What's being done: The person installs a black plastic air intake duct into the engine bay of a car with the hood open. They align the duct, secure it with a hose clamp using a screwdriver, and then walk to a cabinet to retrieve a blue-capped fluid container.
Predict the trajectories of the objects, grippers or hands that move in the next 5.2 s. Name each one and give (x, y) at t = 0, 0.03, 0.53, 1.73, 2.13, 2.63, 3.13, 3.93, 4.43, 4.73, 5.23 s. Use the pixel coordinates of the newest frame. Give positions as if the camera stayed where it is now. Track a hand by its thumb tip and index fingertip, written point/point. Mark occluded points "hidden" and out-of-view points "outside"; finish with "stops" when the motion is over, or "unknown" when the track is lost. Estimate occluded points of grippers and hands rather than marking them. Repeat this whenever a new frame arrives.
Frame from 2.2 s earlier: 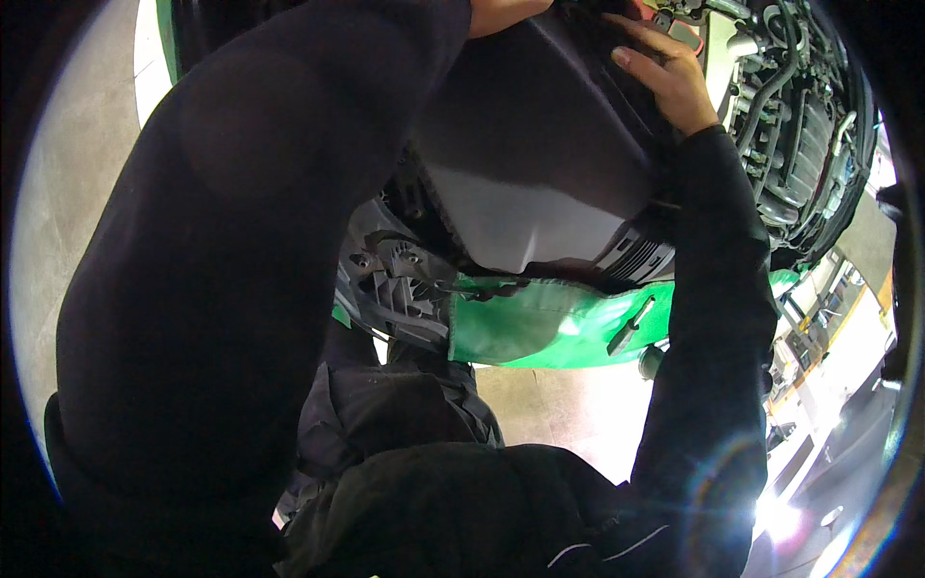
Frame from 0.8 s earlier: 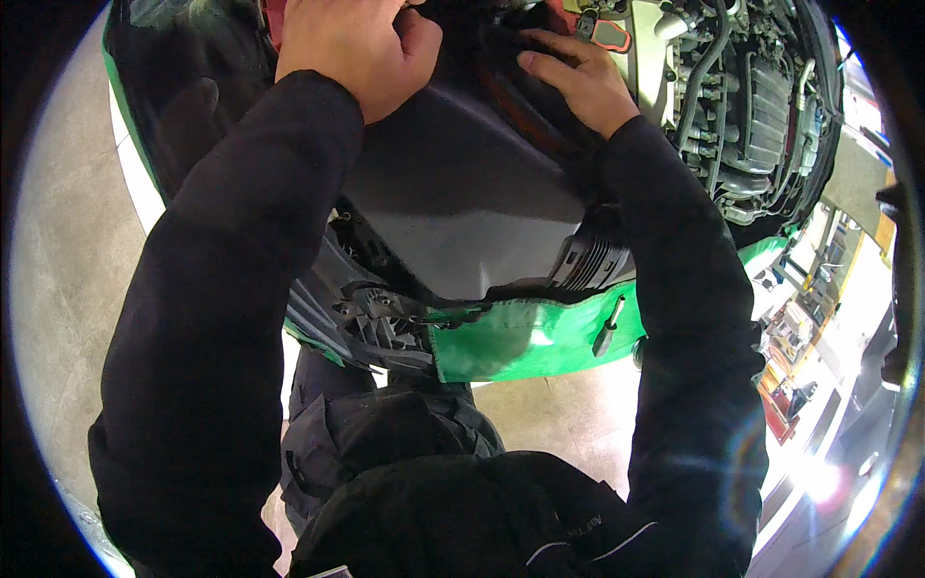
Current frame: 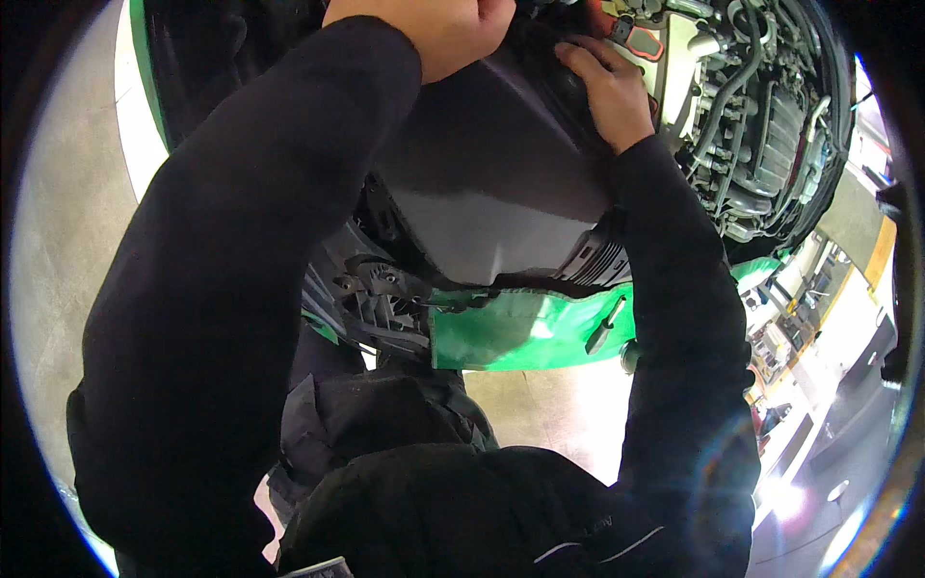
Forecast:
left hand: outside outside outside outside outside (565, 43)/outside (583, 113)/(573, 39) (557, 101)/(561, 50) (554, 82)/(559, 36) (556, 82)/(547, 22) (554, 82)/(546, 28)
right hand: (562, 57)/(554, 44) (560, 57)/(554, 44) (559, 48)/(561, 43) (538, 56)/(569, 40) (537, 59)/(563, 38) (578, 31)/(555, 28) (624, 80)/(587, 72) (709, 238)/(678, 202) (577, 293)/(620, 292) stops

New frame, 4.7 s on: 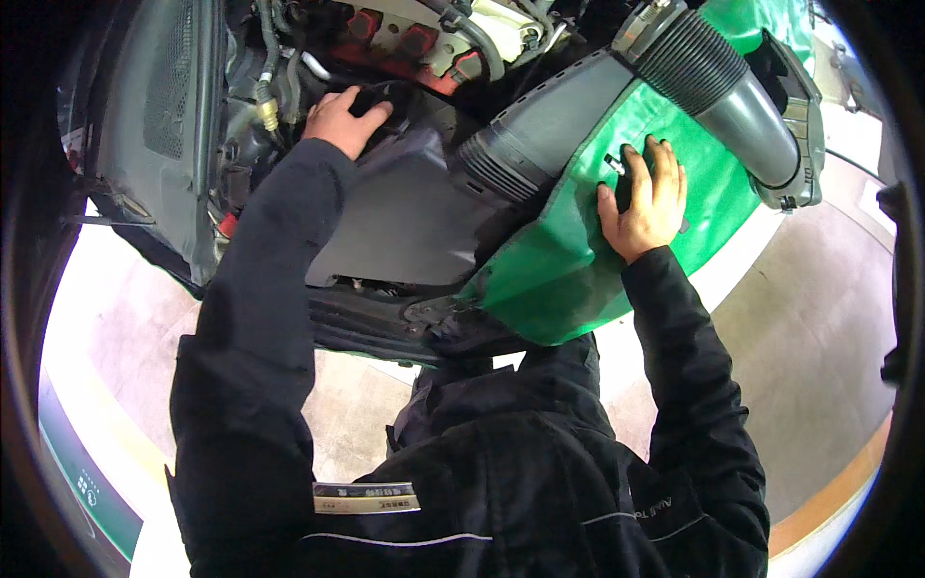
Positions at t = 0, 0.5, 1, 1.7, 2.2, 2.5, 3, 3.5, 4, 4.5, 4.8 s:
left hand: (388, 107)/(350, 88) (384, 112)/(353, 92) (375, 97)/(366, 95) (301, 173)/(297, 164) (328, 156)/(328, 152) (328, 157)/(327, 154) (308, 165)/(305, 158) (385, 99)/(369, 77) (396, 98)/(379, 86) (401, 96)/(383, 84) (372, 93)/(350, 67)
right hand: (604, 186)/(629, 146) (610, 187)/(630, 147) (616, 184)/(634, 144) (598, 160)/(597, 132) (343, 128)/(372, 76) (364, 125)/(364, 95) (396, 170)/(394, 150) (376, 180)/(429, 120) (383, 180)/(436, 114) (443, 254)/(457, 184) (550, 401)/(532, 376)

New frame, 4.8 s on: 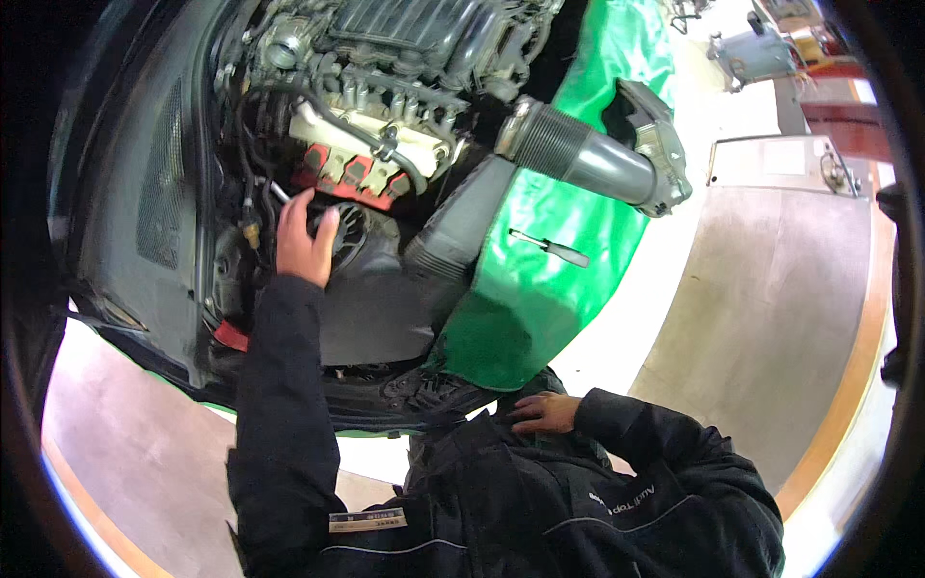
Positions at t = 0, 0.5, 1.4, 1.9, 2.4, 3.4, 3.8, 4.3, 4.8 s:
black plastic air intake duct: (614, 166) (614, 166) (625, 227) (635, 168) outside (350, 87) (336, 88) (326, 90) (302, 92)
black rubber hose with connector: (340, 121) (340, 121) (340, 121) (294, 94) (280, 278) (263, 135) (233, 143) (233, 125) (235, 118)
left hand: (335, 218)/(314, 197) (422, 450)/(421, 435) (357, 388)/(344, 379) (263, 104)/(262, 78) (321, 283)/(322, 259) (262, 68)/(262, 73) (248, 62)/(235, 80) (249, 65)/(233, 80) (253, 70)/(241, 77)
right hand: (524, 437)/(503, 422) (578, 273)/(559, 271) (645, 219)/(613, 202) (666, 183)/(636, 152) outside (352, 129)/(377, 90) (336, 139)/(358, 95) (347, 130)/(349, 99) (309, 127)/(321, 101)

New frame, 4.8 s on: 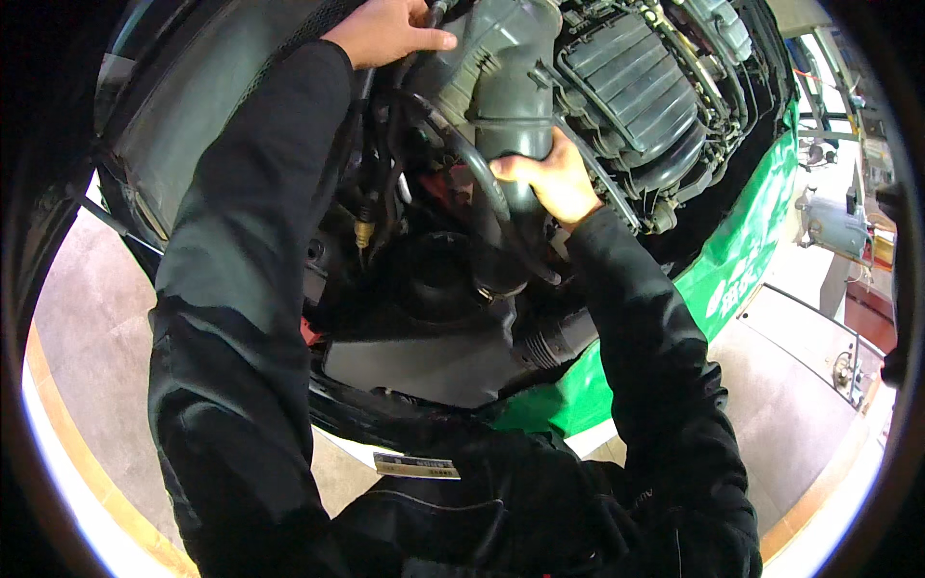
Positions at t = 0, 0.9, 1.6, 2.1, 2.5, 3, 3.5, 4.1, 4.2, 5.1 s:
black plastic air intake duct: (512, 123) (495, 111) (483, 111) (486, 110) (469, 108) (471, 125) (444, 166) (441, 137) (440, 133) (429, 185)
black rubber hose with connector: (439, 123) (447, 111) (444, 111) (444, 114) (424, 115) (417, 111) (423, 125) (411, 115) (408, 119) (453, 80)
left hand: (444, 38)/(419, 33) (433, 9)/(411, 19) (437, 20)/(417, 20) (455, 13)/(420, 32) (433, 5)/(413, 20) outside/(414, 9) outside/(416, 11) (429, 2)/(412, 18) (424, 8)/(410, 24) (453, 225)/(403, 184)
right hand: (495, 165)/(508, 128) (474, 141)/(493, 121) (463, 135)/(481, 118) (460, 153)/(492, 125) (446, 145)/(499, 127) (452, 151)/(483, 144) (430, 139)/(444, 135) (412, 142)/(438, 141) (413, 148)/(445, 148) (427, 135)/(421, 132)

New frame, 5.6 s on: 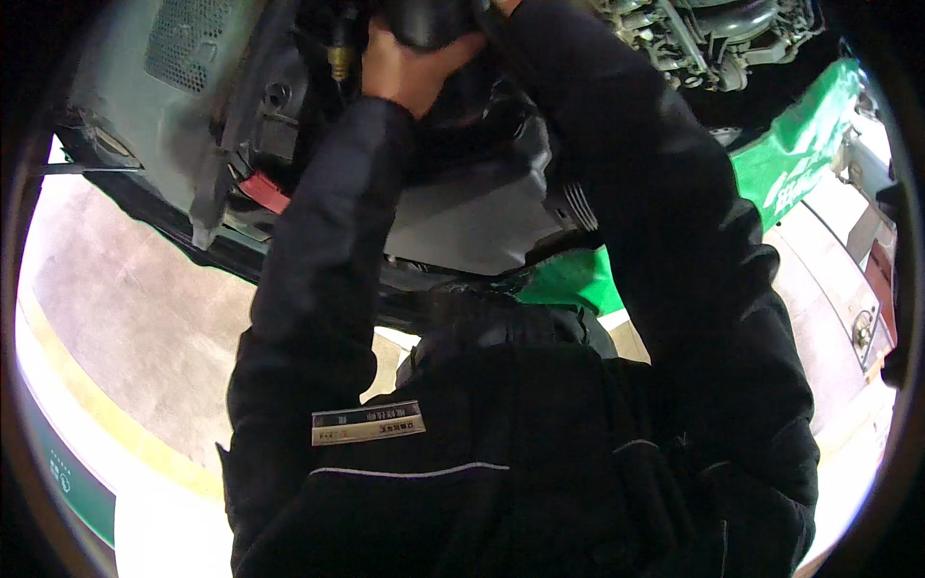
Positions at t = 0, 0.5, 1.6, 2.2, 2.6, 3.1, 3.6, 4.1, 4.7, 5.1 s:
black plastic air intake duct: (429, 20) outside outside outside outside (432, 59) (432, 59) (441, 54) (416, 20) outside
left hand: (472, 49)/(426, 11) (455, 43)/outside outside outside outside (408, 121)/(369, 89) (351, 183)/(345, 168) (364, 178)/(360, 162) (378, 172)/(368, 158) (380, 172)/(366, 158)

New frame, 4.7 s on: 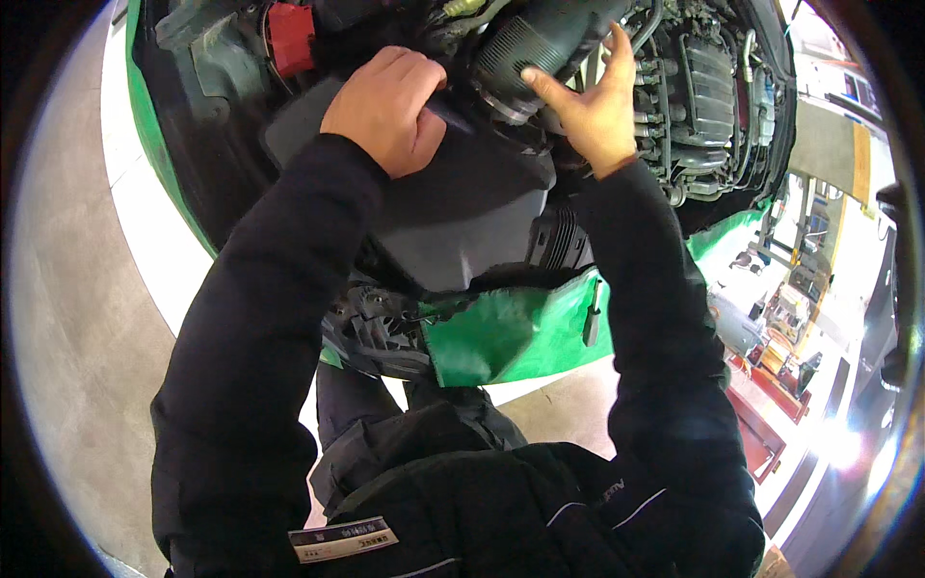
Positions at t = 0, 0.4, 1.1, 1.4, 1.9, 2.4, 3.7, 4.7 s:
black plastic air intake duct: (546, 32) (570, 14) (576, 12) (579, 13) (571, 20) (583, 9) (550, 3) (550, 3)
black rubber hose with connector: (650, 22) (650, 22) (650, 22) (650, 22) (650, 22) (650, 22) (650, 22) outside
left hand: (422, 108)/(436, 85) (425, 109)/(436, 84) (437, 112)/(438, 84) (438, 110)/(437, 84) (421, 111)/(434, 80) (424, 119)/(430, 93) outside outside
right hand: (531, 66)/(593, 16) (535, 106)/(484, 56) (554, 96)/(483, 56) (539, 90)/(483, 56) (516, 88)/(477, 65) (527, 114)/(516, 79) (645, 259)/(667, 261) (643, 267)/(665, 264)

